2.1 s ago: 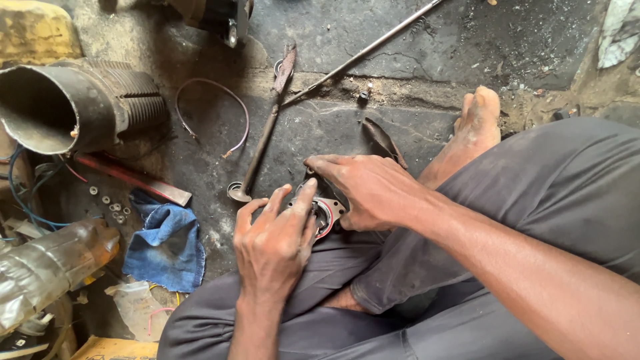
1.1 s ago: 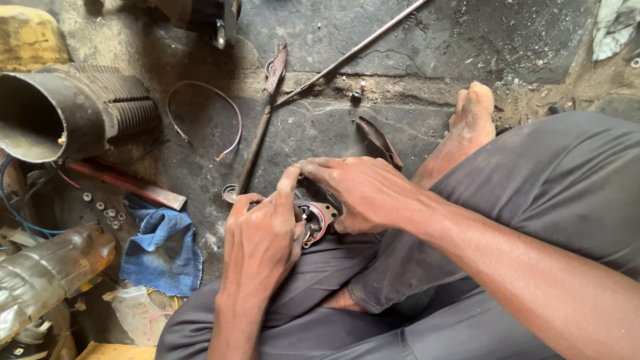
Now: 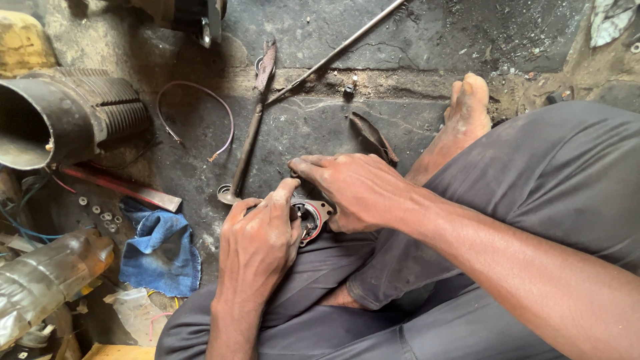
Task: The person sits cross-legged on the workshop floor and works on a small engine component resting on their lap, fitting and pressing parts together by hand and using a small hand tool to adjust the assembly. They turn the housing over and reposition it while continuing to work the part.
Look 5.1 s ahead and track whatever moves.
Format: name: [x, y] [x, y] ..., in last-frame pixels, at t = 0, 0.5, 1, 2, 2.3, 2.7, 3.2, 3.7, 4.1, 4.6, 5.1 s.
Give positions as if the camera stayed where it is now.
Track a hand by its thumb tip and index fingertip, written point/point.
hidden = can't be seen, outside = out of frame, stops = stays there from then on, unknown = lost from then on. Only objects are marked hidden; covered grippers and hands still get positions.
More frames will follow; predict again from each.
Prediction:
left hand: [294, 210]/[290, 178] [296, 214]/[293, 184] [295, 217]/[299, 194] [291, 221]/[299, 197] [286, 223]/[295, 206] [284, 223]/[291, 209] [289, 224]/[288, 210] [285, 217]/[285, 209] [286, 219]/[286, 211] [289, 217]/[285, 209] [294, 219]/[287, 201]

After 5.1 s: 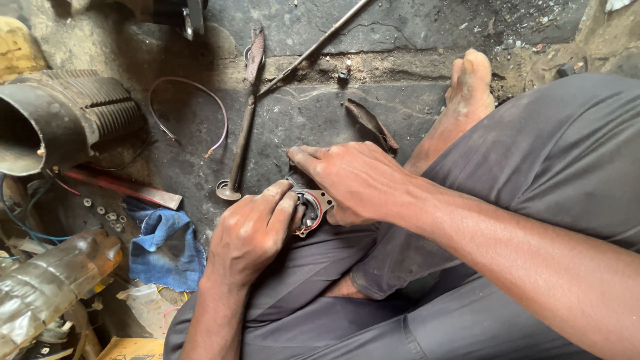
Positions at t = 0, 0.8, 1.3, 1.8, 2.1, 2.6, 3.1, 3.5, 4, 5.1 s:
left hand: [296, 210]/[288, 193] [289, 214]/[288, 200] [292, 215]/[287, 206] [290, 217]/[289, 205] [287, 217]/[287, 203] [298, 214]/[287, 204] [299, 214]/[285, 207] [299, 215]/[280, 206] [297, 218]/[282, 206] [294, 218]/[288, 209]

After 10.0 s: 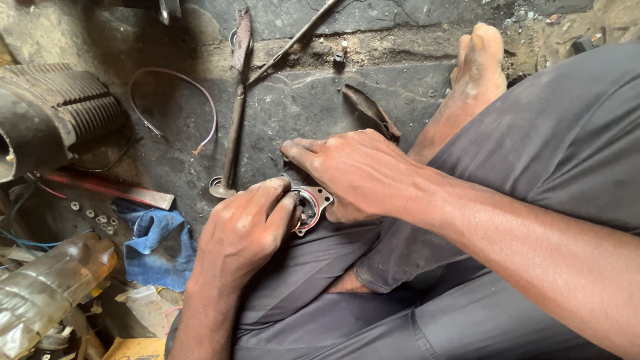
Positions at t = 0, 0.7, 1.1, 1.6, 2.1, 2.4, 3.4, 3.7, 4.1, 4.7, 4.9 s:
metal motor housing with red seal ring: [307, 205] [307, 204] [306, 204] [314, 198] [335, 185] [335, 185] [330, 191] [328, 193] [324, 198] stops
left hand: [287, 212]/[287, 192] [287, 213]/[294, 200] [295, 207]/[286, 199] [300, 204]/[284, 198] [307, 193]/[295, 205] [313, 190]/[300, 197] [306, 200]/[298, 205] [306, 202]/[297, 209] [305, 206]/[296, 208] [298, 200]/[290, 204] [294, 200]/[291, 197]
right hand: [336, 200]/[288, 140] [334, 202]/[286, 140] [336, 200]/[289, 141] [349, 200]/[294, 127] [374, 192]/[316, 116] [371, 194]/[314, 119] [363, 200]/[308, 125] [363, 203]/[306, 126] [358, 207]/[305, 129] [353, 208]/[302, 130] [353, 209]/[302, 130]

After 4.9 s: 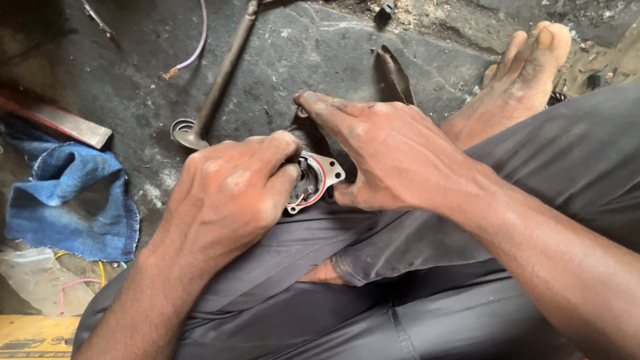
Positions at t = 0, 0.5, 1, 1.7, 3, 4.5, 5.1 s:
metal motor housing with red seal ring: [311, 177] [294, 168] [277, 166] [306, 146] [298, 149] [293, 149] [301, 149]
left hand: [281, 171]/[277, 165] [276, 170]/[263, 160] [260, 167]/[255, 151] [273, 130]/[267, 129] [285, 152]/[269, 131] [281, 159]/[283, 130] [280, 157]/[274, 140]
right hand: [341, 193]/[306, 89] [330, 181]/[301, 84] [312, 177]/[272, 76] [344, 163]/[299, 67] [337, 159]/[282, 72] [334, 164]/[280, 72] [341, 163]/[285, 73]

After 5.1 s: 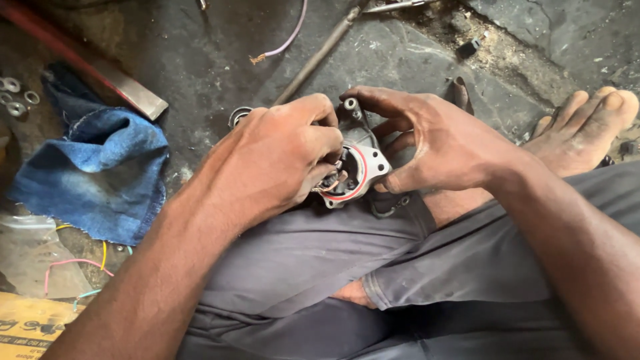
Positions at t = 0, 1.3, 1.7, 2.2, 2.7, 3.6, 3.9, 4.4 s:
metal motor housing with red seal ring: [352, 167] [342, 159] [326, 136] [345, 133] [361, 149] [349, 158] [346, 159] [342, 162]
short rusty metal hand tool: [460, 95] [460, 95] [460, 95] [459, 85] [455, 146] [417, 142] [420, 148] [435, 156]
left hand: [332, 170]/[329, 153] [328, 150]/[329, 132] [313, 128]/[308, 109] [330, 125]/[329, 109] [330, 129]/[341, 125] [328, 149]/[330, 136] [329, 151]/[327, 137] [330, 154]/[322, 139]
right hand: [388, 187]/[346, 89] [376, 187]/[357, 78] [438, 80]/[424, 26] [447, 91]/[452, 73] [486, 132]/[450, 126] [453, 185]/[402, 125] [450, 147]/[425, 140] [460, 131]/[444, 124]

